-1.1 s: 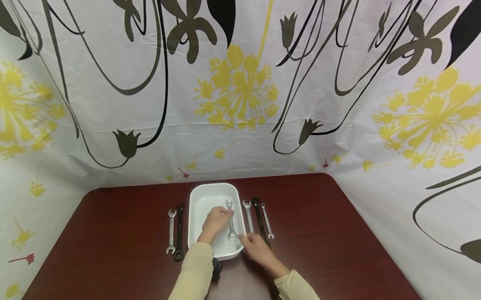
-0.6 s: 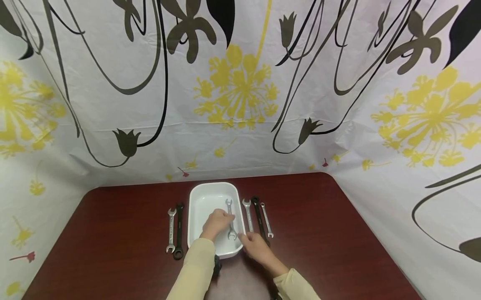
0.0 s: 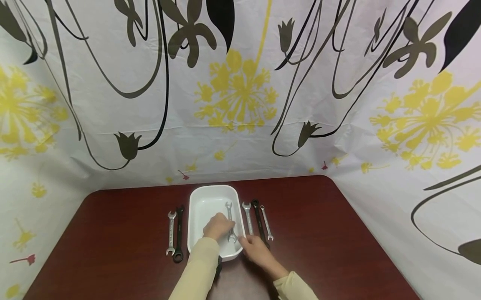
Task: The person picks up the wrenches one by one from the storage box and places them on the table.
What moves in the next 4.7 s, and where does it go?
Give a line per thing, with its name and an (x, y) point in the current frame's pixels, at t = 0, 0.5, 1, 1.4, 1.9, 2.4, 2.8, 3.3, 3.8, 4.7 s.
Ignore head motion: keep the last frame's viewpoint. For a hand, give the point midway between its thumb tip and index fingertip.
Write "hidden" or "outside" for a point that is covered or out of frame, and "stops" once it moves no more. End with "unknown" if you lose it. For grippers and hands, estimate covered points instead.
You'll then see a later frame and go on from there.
silver open-end wrench: (231, 222) (230, 222) (229, 222) (227, 222) (225, 222) (225, 219) (222, 214) (217, 210) (216, 208) (185, 208)
left hand: (235, 226) (234, 227) (234, 227) (231, 225) (230, 226) (228, 224) (224, 221) (220, 218) (221, 217) (190, 214)

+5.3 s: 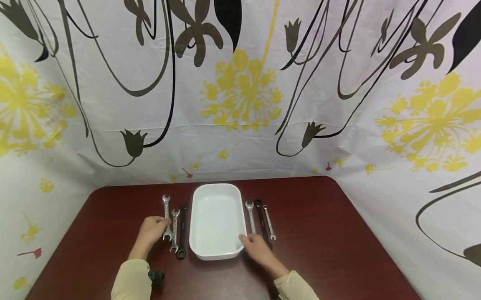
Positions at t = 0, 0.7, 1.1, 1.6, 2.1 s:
silver open-end wrench: (167, 217) (161, 227) (162, 229) stops
left hand: (173, 223) (167, 235) stops

